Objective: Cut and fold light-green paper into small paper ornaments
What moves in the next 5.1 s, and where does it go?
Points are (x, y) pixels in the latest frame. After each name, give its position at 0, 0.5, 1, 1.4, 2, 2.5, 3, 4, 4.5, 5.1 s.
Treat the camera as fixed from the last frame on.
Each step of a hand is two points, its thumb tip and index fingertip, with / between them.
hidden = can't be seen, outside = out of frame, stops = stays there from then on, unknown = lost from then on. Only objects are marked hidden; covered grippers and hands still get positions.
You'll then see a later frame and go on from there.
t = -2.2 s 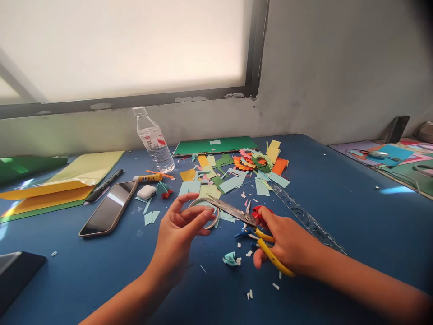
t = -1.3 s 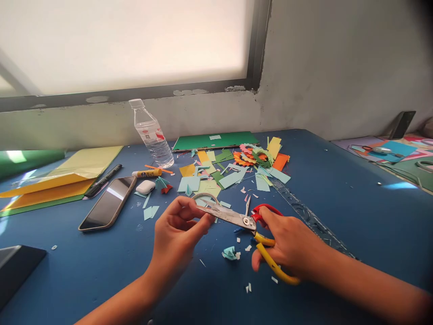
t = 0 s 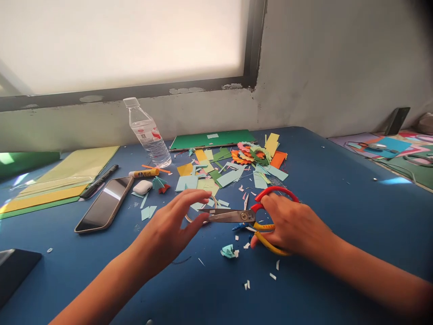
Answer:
scissors with red and yellow handles: (248, 216) (246, 221) (247, 221) (248, 220) (248, 222) (247, 227) (249, 220) stops
left hand: (203, 214)/(212, 197) (203, 223)/(224, 209) (203, 226)/(227, 214) (202, 222)/(225, 213) (210, 232)/(229, 229) (198, 229)/(229, 219) (197, 202)/(197, 190) (202, 204)/(201, 195) (204, 202)/(204, 197) (204, 200)/(204, 194)
right hand: (247, 234)/(262, 207) (251, 232)/(262, 212) (254, 233)/(262, 212) (253, 234)/(262, 212) (255, 240)/(264, 215) (257, 250)/(264, 219) (258, 237)/(265, 213) (255, 235)/(266, 212) (259, 229)/(268, 214) (259, 229)/(268, 214)

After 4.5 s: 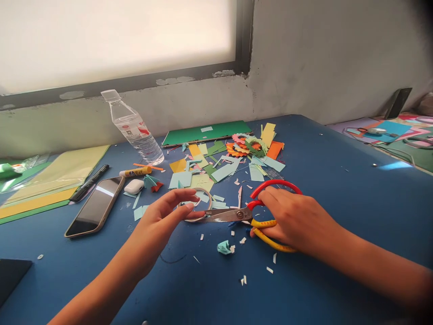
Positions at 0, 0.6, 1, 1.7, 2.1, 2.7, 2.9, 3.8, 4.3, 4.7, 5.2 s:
scissors with red and yellow handles: (245, 214) (245, 214) (244, 214) (244, 215) (244, 217) (242, 216) (243, 216) (243, 219) (243, 218) (242, 209) (233, 210)
tiny piece of white tape: hidden hidden hidden hidden hidden hidden hidden hidden (211, 217) (225, 227) (225, 228)
left hand: (194, 200)/(196, 195) (194, 198)/(196, 192) (201, 210)/(196, 193) (201, 214)/(207, 202) (198, 213)/(202, 196) (200, 209)/(193, 197) (203, 213)/(201, 200) (204, 215)/(204, 202) (208, 218)/(204, 200) (219, 227)/(210, 204) (223, 232)/(211, 206)
right hand: (255, 223)/(264, 208) (255, 224)/(264, 208) (255, 223)/(263, 207) (251, 226)/(264, 210) (253, 225)/(264, 211) (255, 225)/(262, 209) (253, 226)/(262, 207) (255, 223)/(261, 210) (259, 222)/(264, 213) (254, 220)/(252, 201) (245, 229)/(243, 225)

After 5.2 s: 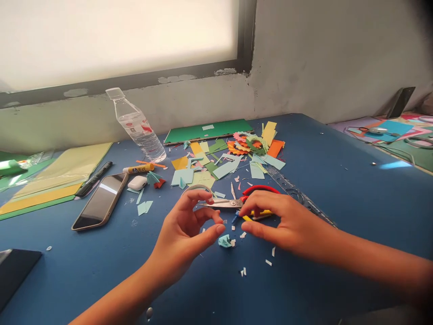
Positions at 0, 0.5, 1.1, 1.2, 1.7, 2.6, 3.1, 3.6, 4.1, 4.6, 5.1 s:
folded light-green paper ornament: (225, 241) (225, 241) (223, 241) (223, 239) (225, 239) (230, 232) (231, 233) (233, 232) (230, 232) (228, 232) (226, 231)
tiny piece of white tape: (225, 221) (225, 228) (233, 216) (234, 215) (235, 213) hidden hidden hidden hidden hidden (230, 228)
left hand: (223, 225)/(213, 200) (225, 231)/(214, 208) (221, 245)/(232, 216) (220, 245)/(234, 216) (216, 242)/(235, 215) (228, 227)/(221, 204) (231, 228)/(224, 207) (234, 231)/(229, 209) (224, 231)/(228, 218) (222, 230)/(226, 214) (223, 227)/(216, 209)
right hand: (245, 223)/(243, 219) (227, 232)/(228, 236) (234, 219)/(237, 225) (235, 217)/(236, 223) (235, 216)/(235, 218) (233, 230)/(232, 219) (234, 232)/(230, 214) (234, 232)/(232, 213) (230, 233)/(230, 217) (227, 231)/(229, 220) (236, 226)/(235, 224)

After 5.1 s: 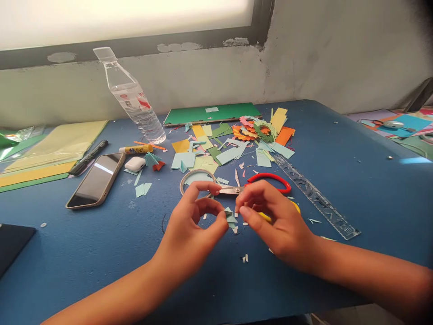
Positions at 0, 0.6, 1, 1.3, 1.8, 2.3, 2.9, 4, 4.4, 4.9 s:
folded light-green paper ornament: (230, 218) (224, 213) (230, 219) (231, 220) (234, 219) (251, 255) (251, 255) (236, 209) (232, 208) (234, 216)
tiny piece of white tape: (236, 215) hidden hidden hidden hidden hidden hidden (245, 197) (239, 208) (233, 207)
left hand: (226, 213)/(220, 194) (224, 204)/(214, 188) (229, 208)/(219, 191) (228, 209)/(219, 191) (229, 211)/(220, 188) (234, 222)/(236, 198) (233, 219)/(235, 197) (236, 207)/(235, 202) (233, 205)/(232, 203) (235, 210)/(239, 207)
right hand: (242, 213)/(242, 210) (243, 234)/(231, 226) (238, 215)/(230, 207) (236, 214)/(231, 211) (237, 211)/(235, 206) (238, 207)/(232, 202) (245, 208)/(241, 216) (245, 211)/(251, 202) (243, 218)/(244, 217) (239, 213)/(238, 217)

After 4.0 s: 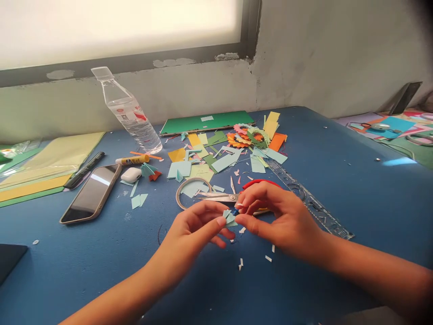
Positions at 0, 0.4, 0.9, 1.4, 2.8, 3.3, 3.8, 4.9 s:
folded light-green paper ornament: (229, 218) (226, 218) (228, 226) (226, 228) (222, 223) (226, 226) (227, 228) (232, 232)
tiny piece of white tape: (238, 206) (233, 217) (227, 216) (228, 216) hidden hidden hidden (230, 220)
left hand: (231, 216)/(230, 211) (227, 214)/(227, 212) (230, 219)/(234, 216) (228, 221)/(232, 216) (222, 221)/(227, 213) (228, 224)/(234, 219) (222, 223)/(231, 225) (224, 232)/(231, 232)
right hand: (239, 220)/(244, 211) (237, 227)/(238, 226) (234, 222)/(233, 226) (234, 225)/(231, 230) (232, 223)/(225, 216) (230, 220)/(227, 223) (229, 223)/(226, 227) (232, 227)/(225, 226)

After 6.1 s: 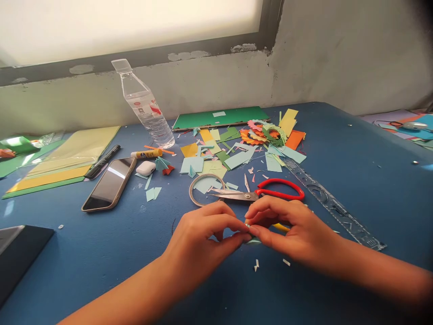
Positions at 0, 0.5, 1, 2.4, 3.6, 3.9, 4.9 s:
right hand: (250, 233)/(246, 225) (250, 237)/(246, 228) (250, 234)/(248, 225) (253, 229)/(246, 229) (257, 231)/(251, 233) (259, 229)/(250, 229) (261, 227)/(253, 230)

